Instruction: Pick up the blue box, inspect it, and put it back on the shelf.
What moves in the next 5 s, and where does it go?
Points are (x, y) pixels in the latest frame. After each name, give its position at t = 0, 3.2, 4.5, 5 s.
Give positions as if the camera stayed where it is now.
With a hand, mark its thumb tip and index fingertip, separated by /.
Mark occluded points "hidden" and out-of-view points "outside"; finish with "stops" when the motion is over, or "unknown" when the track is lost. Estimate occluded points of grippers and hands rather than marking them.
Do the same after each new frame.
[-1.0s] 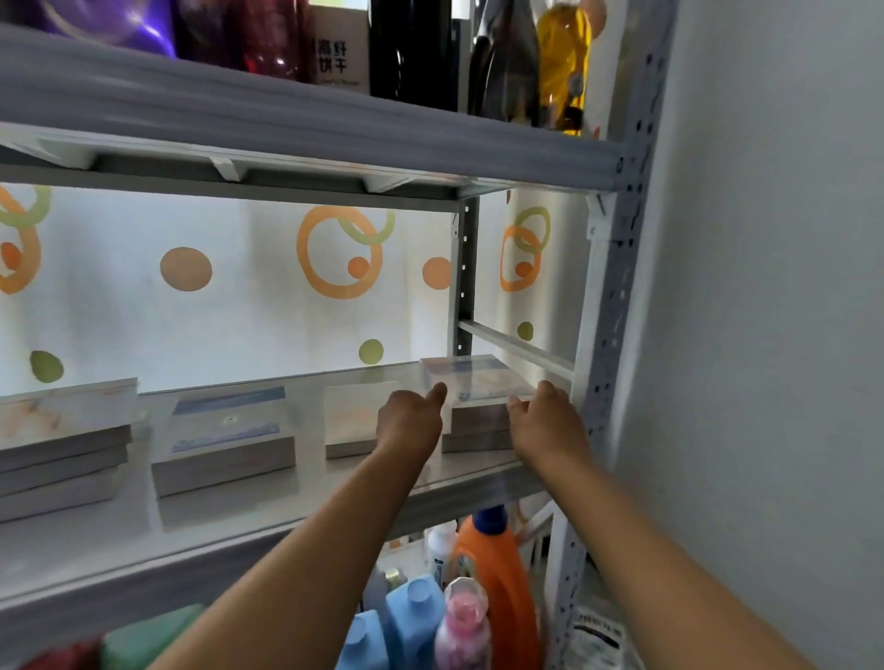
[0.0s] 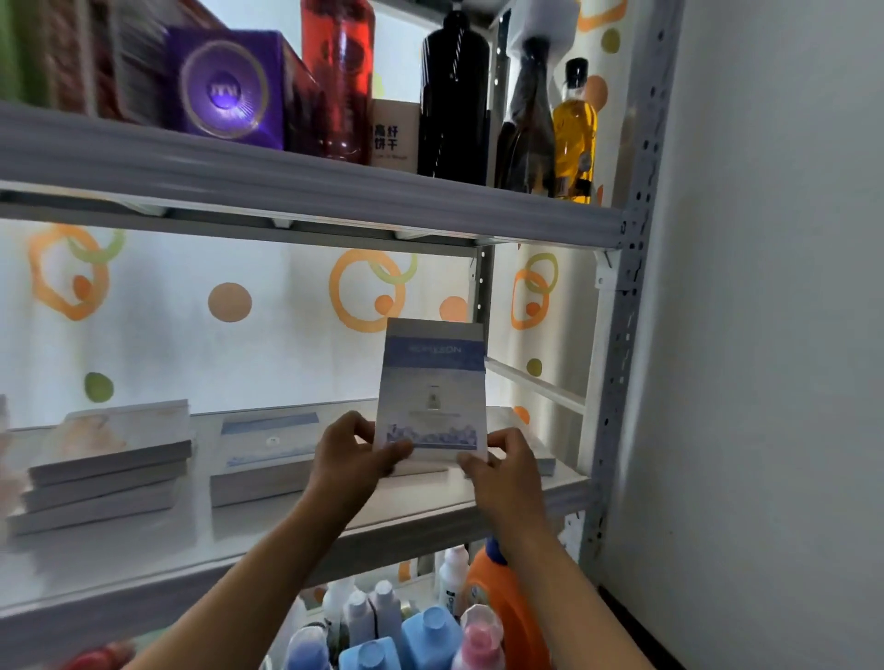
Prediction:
blue and white box: (434, 390) (305, 439) (264, 425) (263, 424)
left hand: (413, 446)/(380, 444) (302, 477)/(312, 454) (217, 461)/(223, 464) (275, 457)/(298, 434)
right hand: (460, 444)/(478, 432) (361, 443)/(363, 445) (316, 446)/(312, 426) (369, 449)/(366, 435)

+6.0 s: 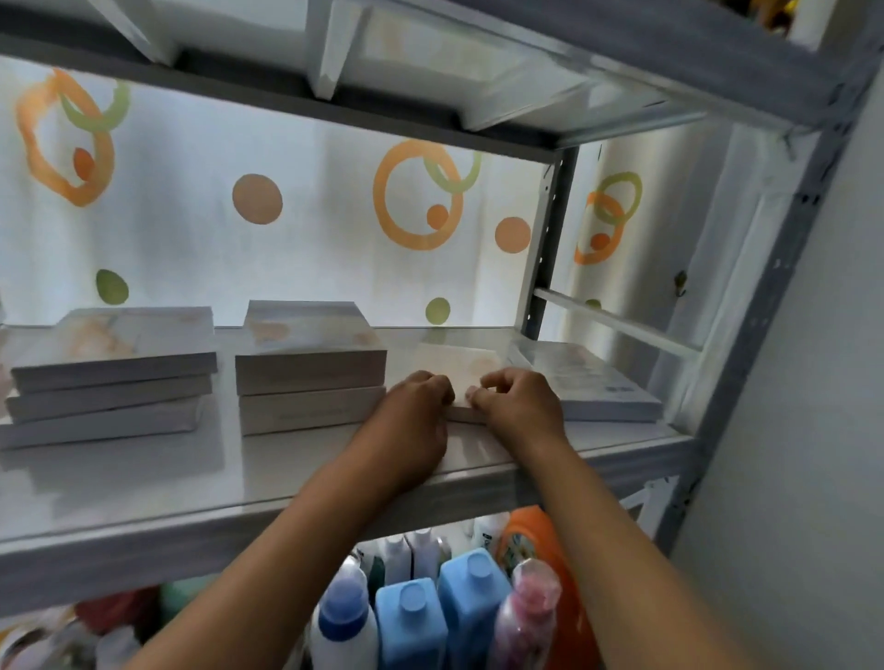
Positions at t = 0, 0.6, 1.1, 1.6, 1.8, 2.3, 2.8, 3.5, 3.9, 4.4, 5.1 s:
thin cream-white box: (459, 376) (467, 366) (495, 321) (505, 313) (493, 317) (461, 328) (470, 344) (497, 328) (499, 368) (476, 380) (483, 383)
left hand: (441, 408)/(454, 402) (436, 411)/(456, 402) (440, 374)/(463, 371) (467, 371)/(462, 337) (492, 377)/(468, 332) (454, 330)/(458, 326) (437, 323)/(447, 328) (454, 355)/(466, 329) (473, 399)/(503, 382) (465, 400)/(483, 394) (477, 397)/(478, 395)
right hand: (468, 387)/(485, 380) (474, 371)/(513, 367) (497, 368)/(518, 344) (495, 384)/(509, 351) (482, 385)/(484, 363) (422, 426)/(488, 328) (431, 425)/(515, 334) (483, 361)/(479, 360) (494, 375)/(544, 362) (488, 390)/(543, 370) (541, 398)/(620, 367)

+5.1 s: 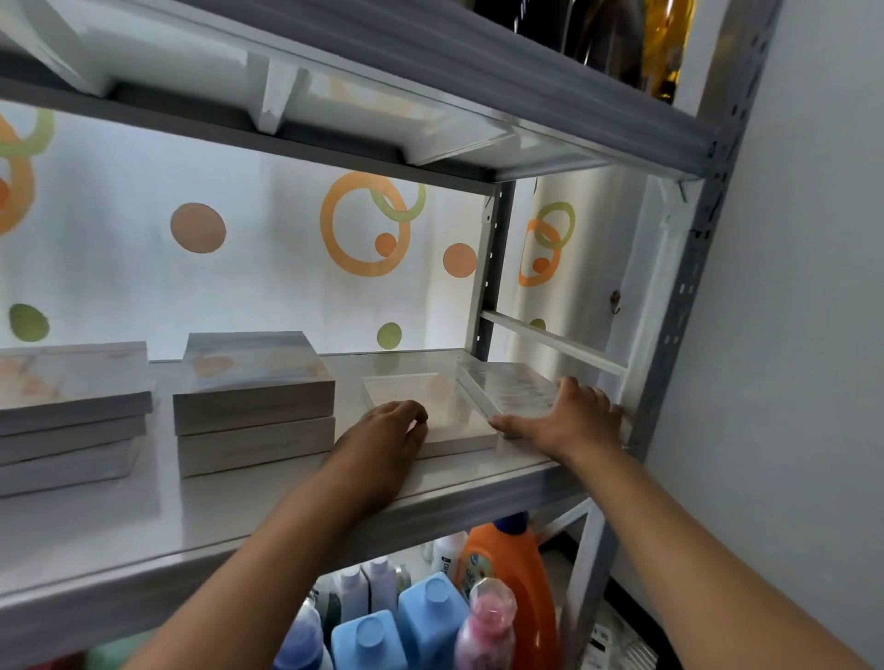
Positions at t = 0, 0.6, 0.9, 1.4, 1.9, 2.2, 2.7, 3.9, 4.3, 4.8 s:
silver and gold face mask box: (518, 394) (513, 334) (532, 325) (513, 314) (512, 317) (512, 320) (426, 360) (430, 352) (437, 393) (431, 393)
left hand: (425, 421)/(427, 419) (425, 415)/(431, 412) (424, 415)/(432, 415) (446, 425)/(459, 381) (432, 427)/(453, 411) (425, 414)/(444, 395) (401, 363)/(411, 409) (427, 389)/(440, 352) (431, 425)/(406, 362) (427, 447)/(411, 387)
right hand: (487, 418)/(559, 384) (568, 323)/(525, 350) (588, 361)/(522, 359) (587, 357)/(508, 353) (585, 358)/(509, 355) (572, 354)/(507, 359) (392, 427)/(451, 382) (476, 353)/(438, 363) (484, 376)/(482, 405) (475, 384)/(482, 399)

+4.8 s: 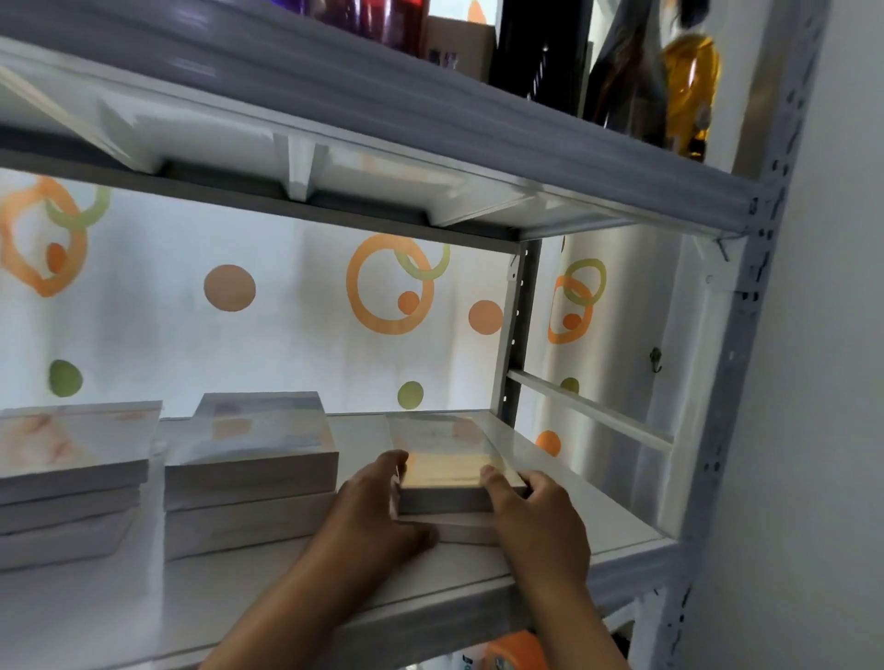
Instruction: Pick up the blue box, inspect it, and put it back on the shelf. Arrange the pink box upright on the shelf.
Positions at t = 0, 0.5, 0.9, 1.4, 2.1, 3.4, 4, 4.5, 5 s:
pink box: hidden hidden outside outside outside outside outside outside (50, 383)
left hand: (438, 532)/(423, 460) (448, 514)/(416, 479) (406, 515)/(387, 448) outside outside outside outside outside outside
right hand: (495, 458)/(504, 474) (495, 480)/(508, 486) (482, 482)/(504, 449) (107, 446)/(114, 423) outside outside outside outside/(27, 367) (96, 418)/(101, 404)

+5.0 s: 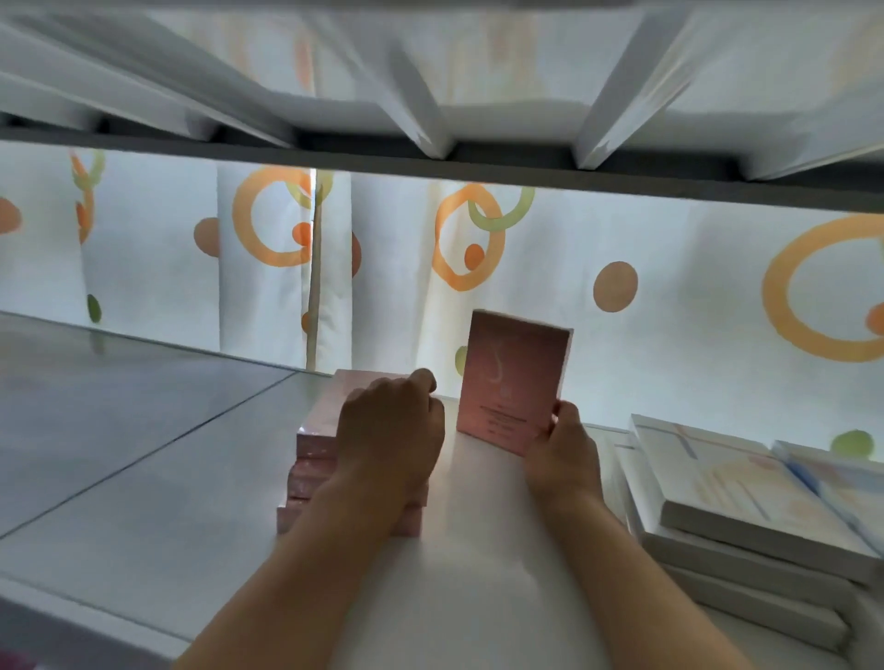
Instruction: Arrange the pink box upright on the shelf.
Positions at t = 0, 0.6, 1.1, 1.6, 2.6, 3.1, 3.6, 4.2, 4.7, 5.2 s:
pink box: (512, 383) (513, 386) (508, 388) (509, 390) (554, 391) (585, 341) (571, 396) (555, 395) (572, 399) (605, 342)
pink box: (336, 414) (336, 414) (393, 419) (386, 418) (514, 384) (560, 387) (560, 377) (534, 372) (572, 373) (668, 430)
left hand: (427, 377)/(431, 373) (355, 369)/(328, 366) (381, 393)/(328, 372) (377, 395)/(313, 389) (432, 382)/(445, 355) (472, 395)/(484, 375) (455, 381)/(457, 357) (421, 369)/(420, 341) (431, 366)/(425, 342) (409, 393)/(421, 365)
right hand: (549, 425)/(542, 408) (547, 429)/(532, 413) (547, 425)/(530, 430) (545, 407)/(527, 428) (546, 414)/(535, 416) (546, 438)/(526, 426) (549, 410)/(556, 400) (560, 411)/(561, 403) (573, 403)/(579, 397) (550, 419)/(550, 397)

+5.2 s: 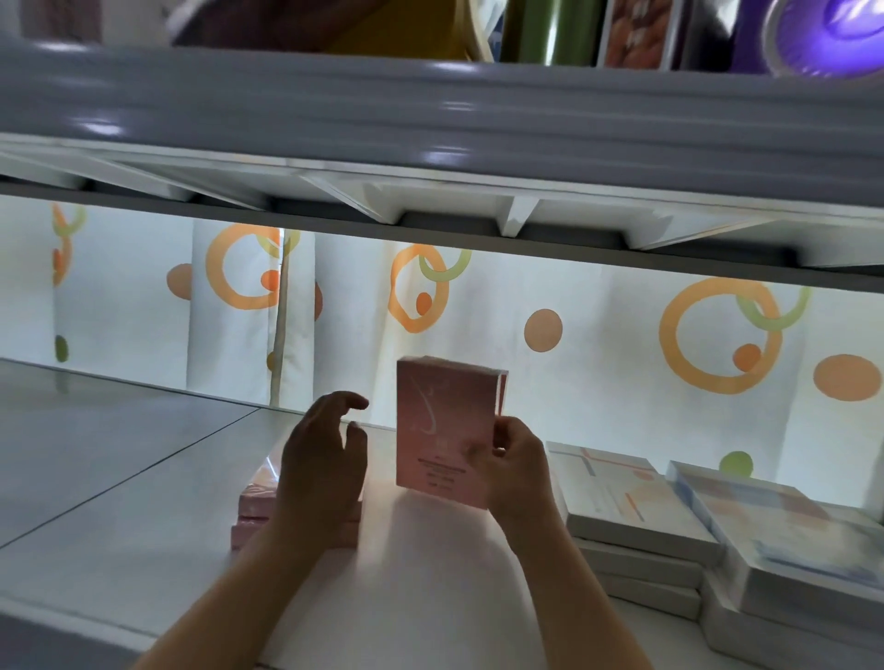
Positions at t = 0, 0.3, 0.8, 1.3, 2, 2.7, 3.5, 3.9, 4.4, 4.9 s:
pink box: (446, 432) (434, 443) (447, 451) (515, 486) stops
pink box: (265, 490) (265, 490) (310, 482) (276, 486) (332, 509) (452, 527) (430, 481) stops
pink box: (256, 533) (256, 533) (256, 533) (256, 533) (256, 533) (256, 533) (256, 533) (221, 593) outside hidden
left hand: (351, 423)/(362, 400) (291, 433)/(260, 431) (302, 458)/(267, 470) (274, 467)/(227, 461) (308, 487)/(306, 452) (402, 519)/(375, 455) (391, 493)/(380, 454) (344, 516)/(296, 499) (267, 569)/(236, 507) outside/(358, 635)
right hand: (469, 443)/(469, 425) (471, 454)/(473, 441) (463, 452)/(472, 440) (470, 503)/(501, 484) (465, 496)/(474, 483) (443, 521)/(433, 486) (456, 504)/(457, 481) (458, 546)/(478, 509) (501, 568)/(489, 558) (405, 592)/(417, 605)

